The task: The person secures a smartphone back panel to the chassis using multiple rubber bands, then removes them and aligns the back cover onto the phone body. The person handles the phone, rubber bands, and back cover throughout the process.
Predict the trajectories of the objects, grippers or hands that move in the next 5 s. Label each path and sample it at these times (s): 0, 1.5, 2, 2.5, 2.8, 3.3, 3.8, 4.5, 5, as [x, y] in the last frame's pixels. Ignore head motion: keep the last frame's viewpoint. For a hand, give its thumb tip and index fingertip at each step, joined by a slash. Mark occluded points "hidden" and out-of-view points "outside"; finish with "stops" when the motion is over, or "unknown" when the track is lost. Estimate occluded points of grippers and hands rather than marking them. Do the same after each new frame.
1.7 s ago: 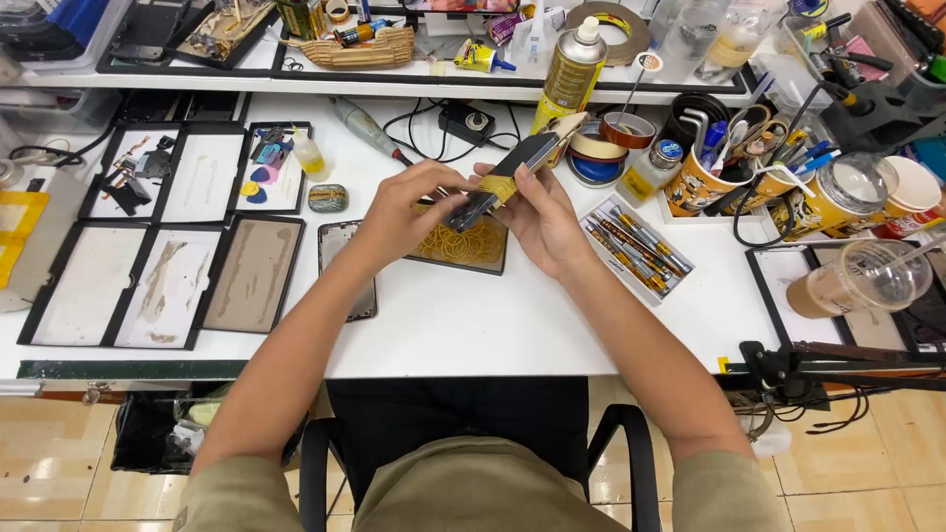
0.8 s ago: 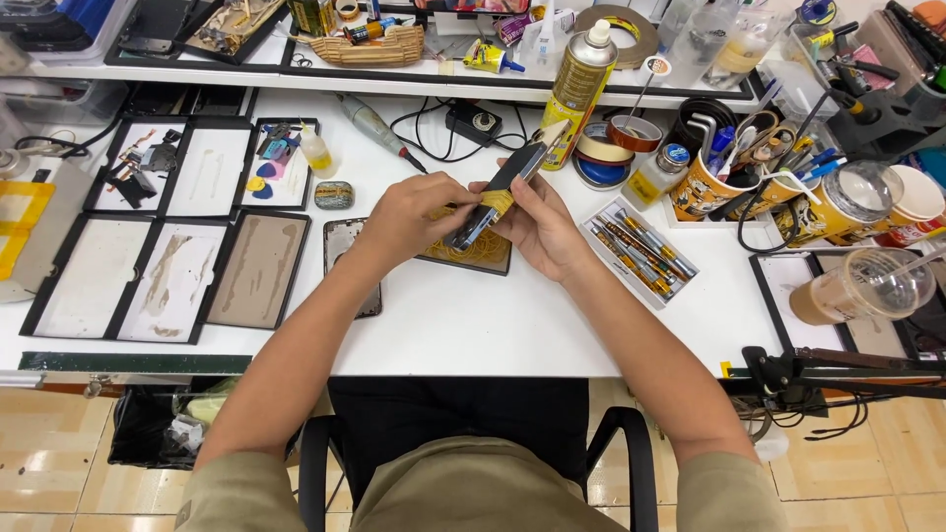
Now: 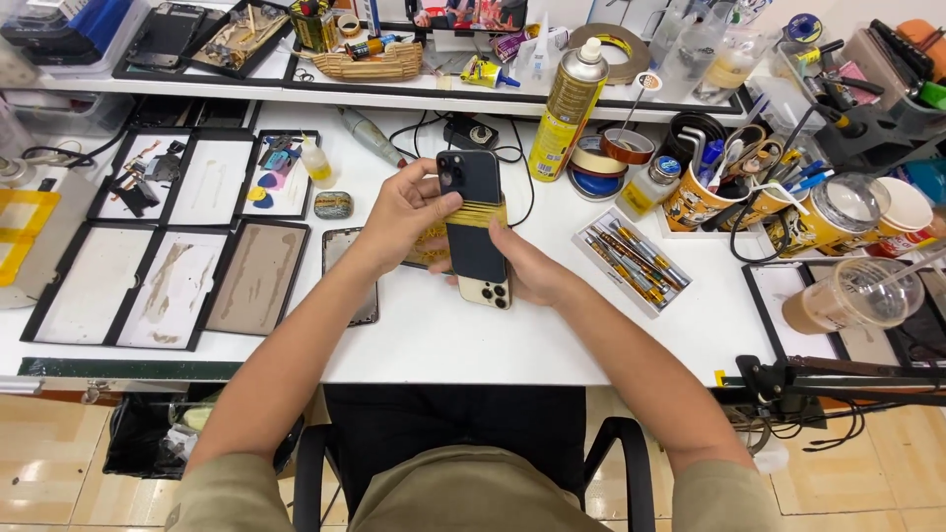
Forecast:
blue and gold phones bound with rubber bands: [475, 226] [473, 202] [475, 205] [523, 165] [521, 187] [526, 191] [524, 187] [533, 181] [531, 181]
left hand: [463, 198]/[461, 172] [446, 190]/[453, 199] [389, 153]/[398, 178] [406, 169]/[417, 190] [462, 248]/[465, 238] [480, 185]/[466, 201] [470, 248]/[455, 229] [463, 206]/[464, 206] [458, 270]/[461, 232]
right hand: [488, 215]/[438, 220] [469, 222]/[469, 170] [477, 239]/[469, 191] [520, 192]/[531, 134] [538, 179]/[503, 171] [550, 170]/[496, 188] [549, 164]/[492, 190] [558, 158]/[503, 182] [557, 159]/[500, 182]

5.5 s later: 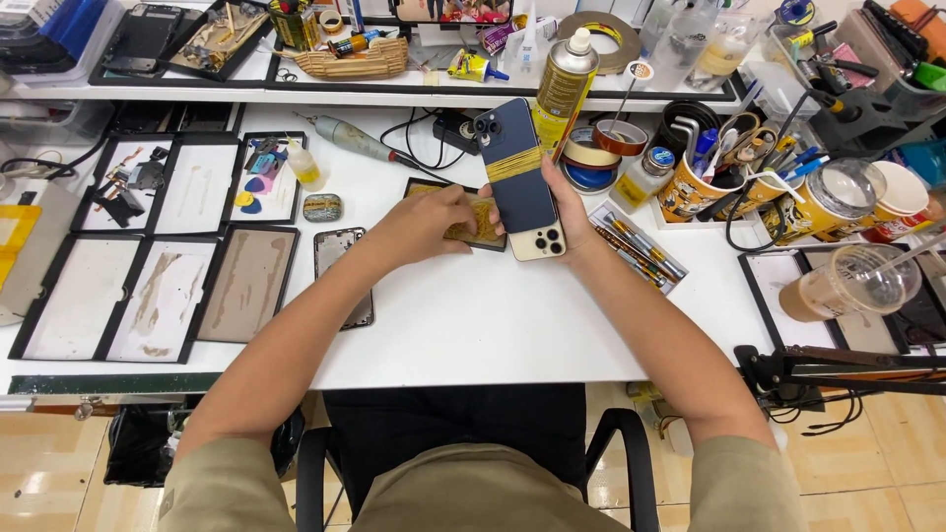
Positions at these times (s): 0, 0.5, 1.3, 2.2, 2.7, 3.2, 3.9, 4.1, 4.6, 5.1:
blue and gold phones bound with rubber bands: [519, 177] [495, 200] [492, 204] [490, 209] [494, 205] [533, 175] [524, 193] [518, 196] [512, 196] [507, 200]
black tray of yellow rubber bands: [455, 214] [435, 221] stops
left hand: [466, 253]/[470, 230] [479, 193]/[472, 182] [476, 202]/[476, 195] [451, 193]/[460, 180] [451, 212]/[448, 209] [499, 290]/[477, 290] [633, 333]/[611, 334] [628, 341]/[607, 335] [621, 335]/[609, 331] [619, 336]/[612, 332]
right hand: [543, 154]/[488, 182] [506, 187]/[469, 188] [495, 193]/[468, 181] [513, 193]/[459, 195] [515, 190]/[462, 190] [571, 152]/[497, 165] [575, 161]/[479, 197] [562, 166]/[476, 197] [550, 169]/[476, 193] [544, 173]/[471, 197]

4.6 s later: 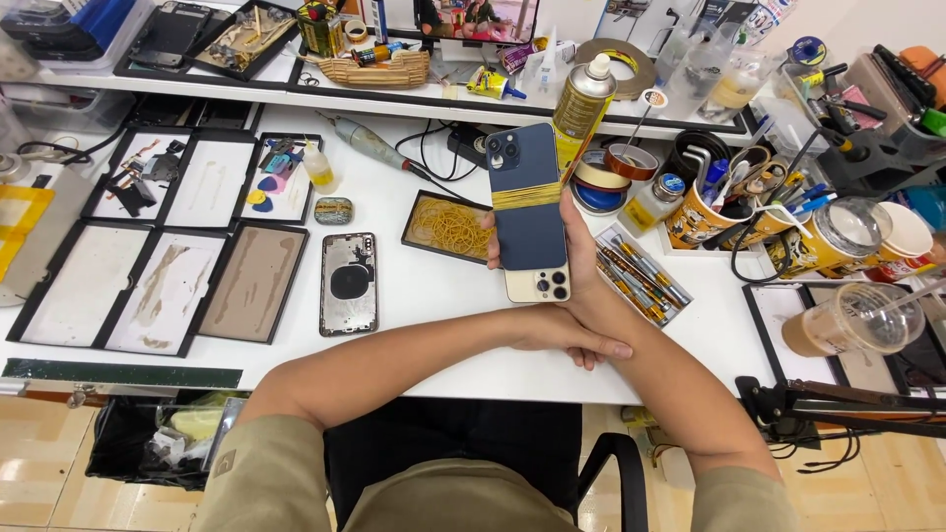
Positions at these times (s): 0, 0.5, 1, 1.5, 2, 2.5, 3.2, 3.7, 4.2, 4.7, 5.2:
blue and gold phones bound with rubber bands: [528, 211] [523, 215] [523, 214] [507, 216] [511, 216] [510, 219] [511, 219] [512, 223] [512, 222] [514, 222] [546, 206]
left hand: [627, 356]/[614, 352] [625, 357]/[616, 352] [625, 355]/[616, 350] [621, 359]/[614, 351] [623, 362]/[614, 353] [622, 362]/[613, 354] [624, 365]/[611, 357] [623, 363]/[616, 359] [623, 360]/[616, 359] [614, 362]/[613, 361] [595, 405]/[559, 398]
right hand: [567, 188]/[493, 206] [561, 192]/[488, 210] [560, 191]/[487, 202] [540, 190]/[469, 204] [547, 191]/[475, 204] [545, 195]/[473, 207] [546, 195]/[476, 209] [547, 196]/[474, 210] [547, 194]/[475, 206] [551, 194]/[476, 209] [587, 182]/[511, 195]

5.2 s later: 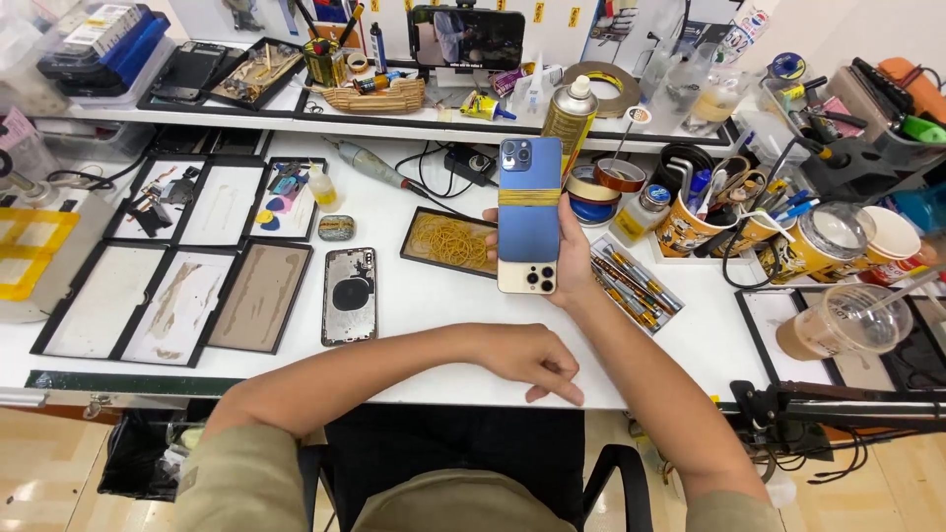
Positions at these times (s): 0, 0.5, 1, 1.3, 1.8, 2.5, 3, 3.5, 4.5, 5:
blue and gold phones bound with rubber bands: [529, 213] [486, 250] [492, 248] [492, 247] [489, 252] [504, 237] [504, 234] [487, 245] [491, 247] [475, 267]
left hand: [579, 401]/[545, 396] [484, 236]/[475, 224] [480, 231]/[478, 224] [475, 224]/[477, 221] [469, 215]/[474, 214] [445, 190]/[451, 196] [440, 232]/[440, 231] [473, 234]/[472, 224] [476, 240]/[479, 233] [344, 136]/[352, 136]
right hand: [566, 190]/[496, 204] [505, 232]/[456, 242] [497, 229]/[472, 228] [498, 229]/[475, 222] [486, 229]/[461, 234] [511, 212]/[476, 219] [515, 206]/[481, 223] [498, 222]/[459, 235] [496, 227]/[473, 220] [476, 253]/[449, 249]

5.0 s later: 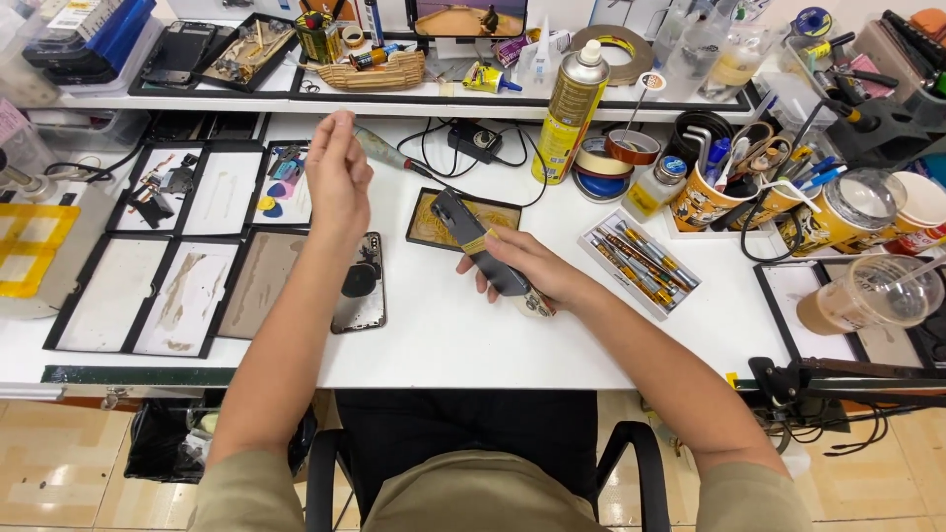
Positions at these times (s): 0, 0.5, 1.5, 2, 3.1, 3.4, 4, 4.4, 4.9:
blue and gold phones bound with rubber bands: [485, 251] [523, 209] [500, 232] [501, 228] [504, 229] [517, 216] [514, 217] [511, 219] [503, 230]
left hand: [342, 117]/[351, 117] [472, 200]/[478, 215] [486, 219]/[486, 211] [477, 205]/[479, 206] [398, 134]/[416, 145] [467, 201]/[470, 199] [460, 225]/[464, 217] [461, 193]/[461, 188] [487, 216]/[485, 212]
right hand: [485, 237]/[457, 233] [538, 186]/[500, 196] [502, 212]/[478, 209] [504, 206]/[479, 202] [510, 212]/[476, 212] [525, 191]/[494, 196] [522, 191]/[491, 200] [515, 194]/[485, 201] [504, 210]/[479, 209]

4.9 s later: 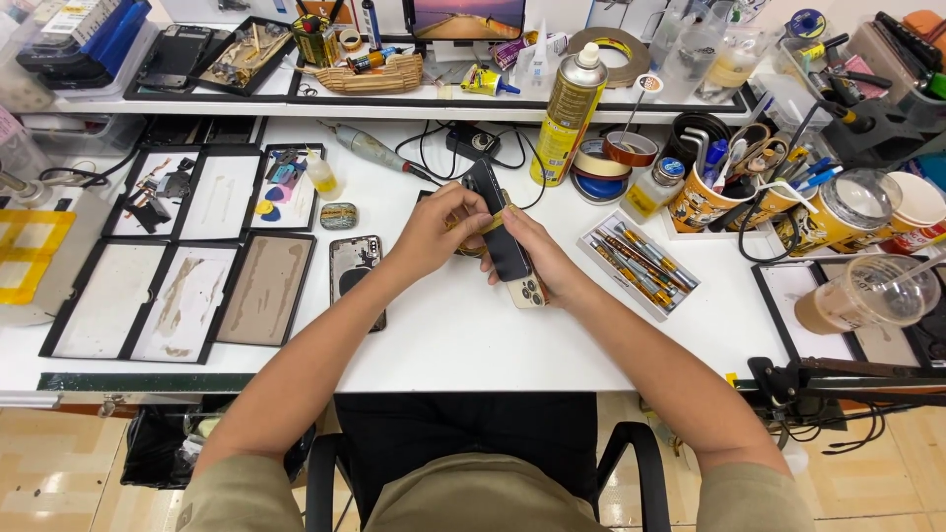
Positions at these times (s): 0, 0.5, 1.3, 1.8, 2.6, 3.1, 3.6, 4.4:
blue and gold phones bound with rubber bands: [503, 232] [505, 228] [502, 248] [504, 235] [527, 208] [527, 207] [519, 212] [502, 230]
left hand: [486, 218]/[485, 215] [477, 207]/[479, 209] [461, 183]/[473, 191] [407, 144]/[424, 152] [484, 240]/[483, 235] [461, 231]/[461, 219] [458, 196]/[454, 191] [486, 224]/[484, 217]
right hand: [504, 212]/[479, 211] [506, 208]/[478, 204] [493, 224]/[467, 225] [511, 208]/[471, 225] [550, 179]/[495, 194] [549, 179]/[496, 195] [532, 188]/[486, 197] [503, 213]/[477, 214]

